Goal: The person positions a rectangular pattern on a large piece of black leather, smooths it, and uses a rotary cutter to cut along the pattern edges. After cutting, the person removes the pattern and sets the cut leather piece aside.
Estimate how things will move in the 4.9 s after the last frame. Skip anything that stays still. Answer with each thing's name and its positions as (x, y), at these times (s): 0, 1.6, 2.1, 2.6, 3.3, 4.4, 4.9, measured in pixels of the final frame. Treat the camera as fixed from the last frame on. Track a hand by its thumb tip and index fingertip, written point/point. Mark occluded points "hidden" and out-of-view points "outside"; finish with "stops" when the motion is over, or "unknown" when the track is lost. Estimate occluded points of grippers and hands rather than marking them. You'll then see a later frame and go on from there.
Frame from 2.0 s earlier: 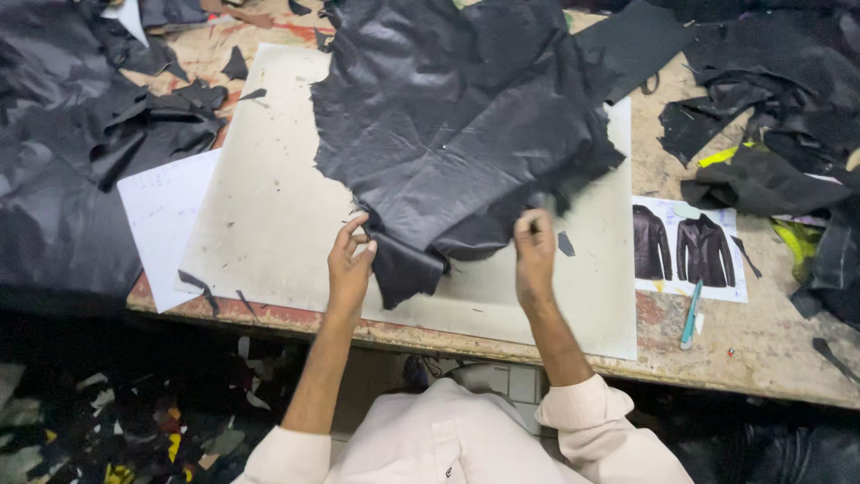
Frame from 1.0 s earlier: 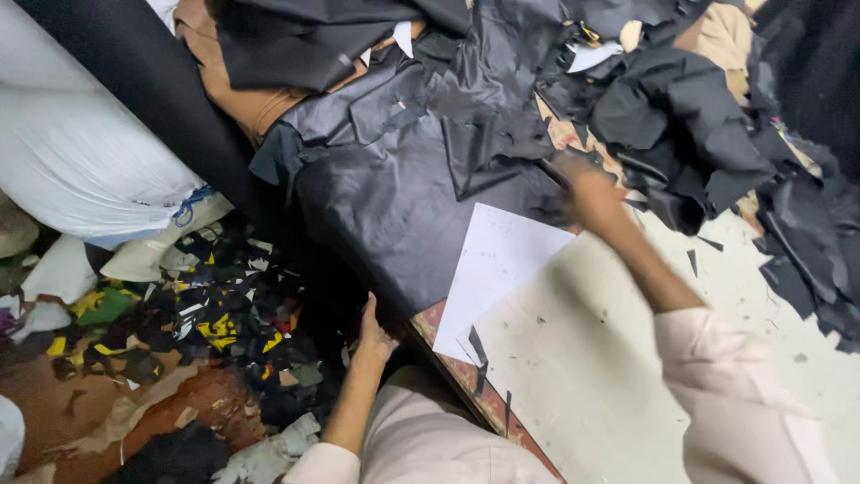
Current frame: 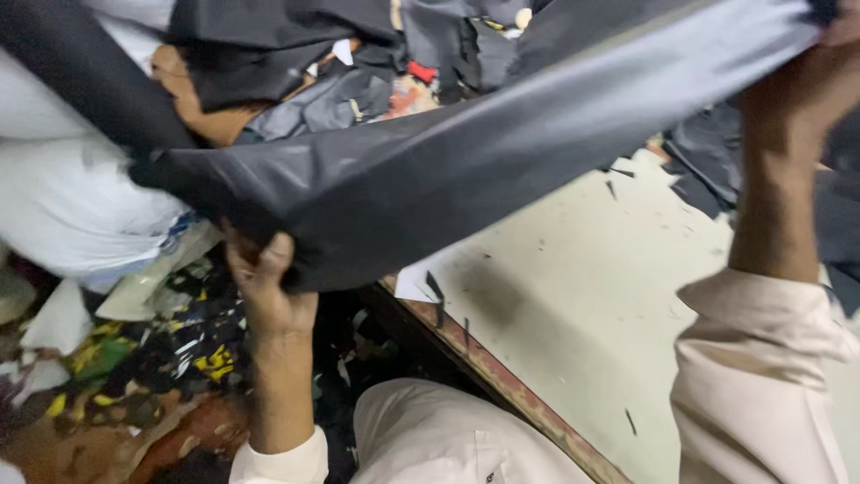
large black leather hide: (437, 181) outside outside (793, 381) (736, 331) (736, 342) (751, 340)
left hand: (292, 242)/(246, 199) (370, 404)/(382, 340) (380, 287)/(374, 243) (675, 254)/(704, 211) (513, 315)/(520, 303) (497, 339)/(489, 307) (591, 402)/(599, 369)
right hand: (828, 59)/(831, 18) (825, 463)/(828, 432) outside outside outside (727, 441)/(778, 419) (437, 358)/(454, 302)

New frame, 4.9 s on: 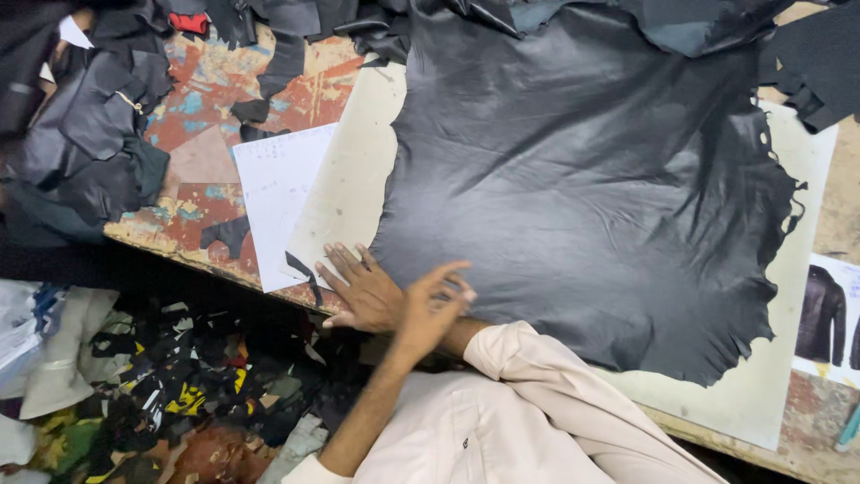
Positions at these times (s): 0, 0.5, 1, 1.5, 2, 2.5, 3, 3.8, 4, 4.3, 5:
large black leather hide: (585, 181) (571, 169) (563, 178) (582, 173) (560, 180) (578, 190) (569, 185) (620, 191) stops
rectangular dark grey pattern piece: outside outside outside outside outside outside outside (665, 271) (579, 272) (582, 289) (684, 353)
left hand: (468, 301)/(467, 266) (494, 164)/(495, 121) (449, 67)/(424, 32) (529, 258)/(540, 211) (475, 178)/(445, 141) (577, 369)/(593, 343) (513, 321)/(518, 307) (614, 340)/(581, 294) (551, 320)/(521, 297) (541, 325)/(500, 310) (575, 318)/(570, 302)
right hand: (330, 318)/(326, 259) (503, 233)/(479, 197) (545, 108)/(584, 67) (370, 358)/(346, 307) (658, 321)/(701, 299) (679, 359)/(705, 326) (663, 376)/(665, 345) (739, 354)/(717, 341) (713, 367)/(689, 345) (697, 337)/(696, 307) (811, 323)/(794, 295)

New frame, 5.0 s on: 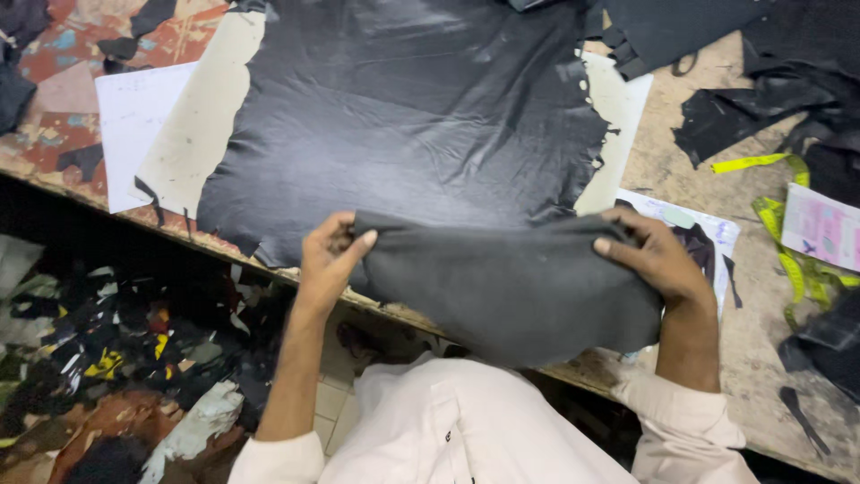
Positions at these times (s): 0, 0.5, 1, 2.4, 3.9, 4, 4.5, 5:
rectangular dark grey pattern piece: (504, 285) (510, 197) (503, 197) (360, 156) (338, 177) (339, 173) (334, 176) (342, 159)
left hand: (374, 236)/(373, 221) (426, 205)/(402, 153) (415, 210)/(408, 179) (342, 251)/(327, 232) (282, 239)/(254, 214) (281, 237)/(252, 213) (276, 226)/(244, 206) (374, 180)/(323, 146)
right hand: (595, 247)/(589, 226) (601, 269)/(611, 227) (598, 268)/(604, 239) (344, 195)/(344, 151) (412, 336)/(400, 294) (426, 341)/(414, 307) (452, 358)/(435, 319) (455, 360)/(435, 319)

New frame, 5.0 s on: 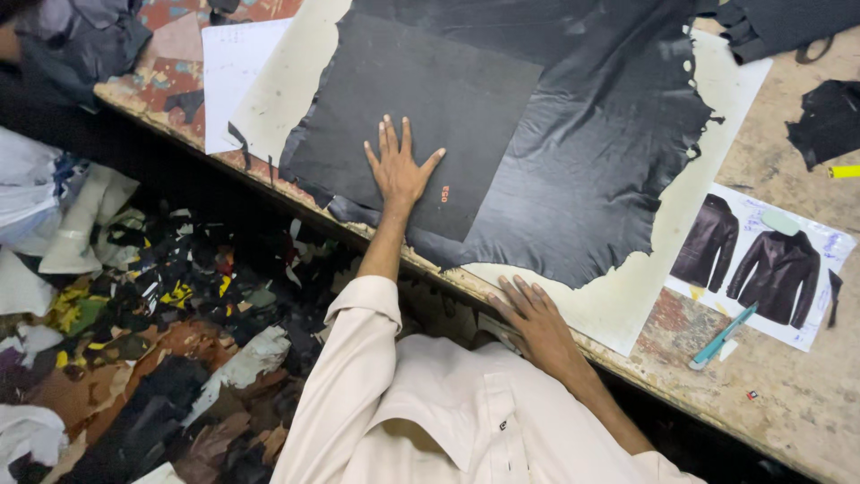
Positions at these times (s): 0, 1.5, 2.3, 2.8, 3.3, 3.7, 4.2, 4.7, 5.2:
rectangular dark grey pattern piece: (419, 124) (391, 129) (409, 80) (530, 99) (787, 162) stops
black pattern piece with curved cutouts: outside outside outside outside (675, 407) (615, 215) (428, 141) (409, 141) (425, 150)
left hand: (447, 148)/(402, 109) (434, 153)/(401, 116) (466, 161)/(449, 132) (631, 99)/(639, 66) (688, 380)/(757, 366) (455, 198)/(459, 177) (328, 159)/(301, 126) (305, 162)/(299, 156) (379, 161)/(386, 137)
right hand: (505, 338)/(491, 294) (549, 341)/(535, 313) outside outside unknown

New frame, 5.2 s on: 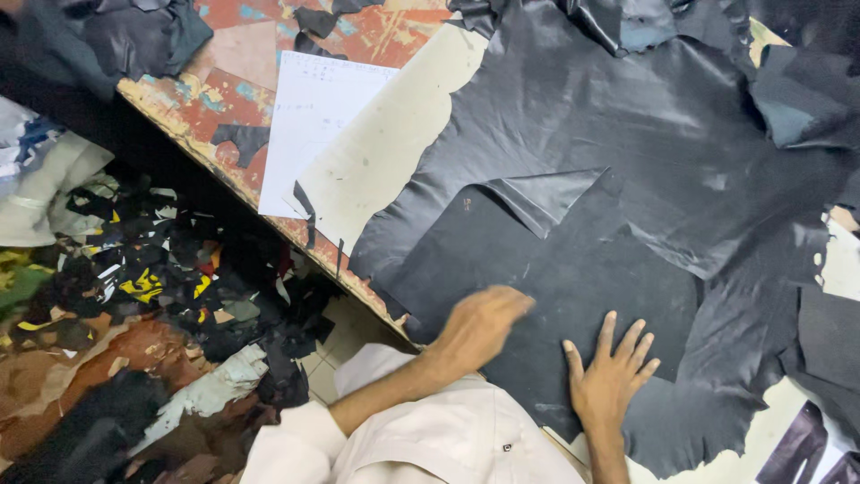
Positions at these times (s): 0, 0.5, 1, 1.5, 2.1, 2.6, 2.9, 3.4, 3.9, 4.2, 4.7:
large black leather hide: (618, 202) (618, 202) (618, 202) (618, 202) (618, 202) (618, 202) (618, 202) (618, 202) (618, 202) (618, 202) (612, 225)
rectangular dark grey pattern piece: (830, 350) (830, 350) (830, 350) (830, 350) (830, 350) (830, 350) (830, 350) (830, 350) outside outside outside
black pattern piece with curved cutouts: (544, 296) (554, 285) (540, 274) (536, 260) (539, 257) (535, 263) (534, 261) (529, 251) (531, 249) (603, 296) (647, 319)
left hand: (505, 316)/(520, 291) (544, 157)/(561, 117) (533, 251)/(519, 192) (501, 241)/(496, 193) (474, 245)/(461, 190) (443, 241)/(446, 215) (529, 306)/(516, 251) (527, 285)/(549, 230) (625, 280)/(610, 211) (689, 360)/(710, 293) (717, 389)/(751, 335)
right hand: (569, 345)/(614, 316) (569, 344)/(615, 316) (566, 345)/(612, 317) (556, 327)/(601, 297) (555, 320)/(600, 291) (562, 328)/(609, 301) (565, 329)/(614, 304) (790, 390)/(799, 371) outside outside (849, 347)/outside

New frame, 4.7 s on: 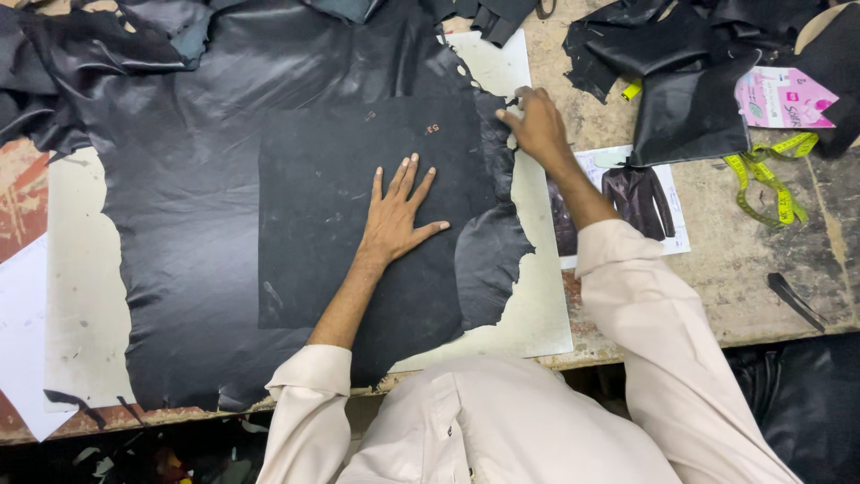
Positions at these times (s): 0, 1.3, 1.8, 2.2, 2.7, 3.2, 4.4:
large black leather hide: (296, 181) (298, 185) (305, 185) (305, 185) (305, 194) (317, 197) (312, 189)
black pattern piece with curved cutouts: (374, 222) (370, 217) (378, 210) stops
left hand: (447, 224)/(431, 168) (408, 210)/(381, 167) (418, 210)/(395, 163) (424, 211)/(401, 164) (428, 218)/(414, 181) (418, 239)/(388, 192) (449, 313)/(432, 252)
right hand: (498, 111)/(516, 91) (506, 85)/(510, 76) (546, 176)/(544, 165) (543, 254)/(545, 235) (520, 252)/(534, 254) (526, 252)/(520, 233) (473, 344)/(458, 329)

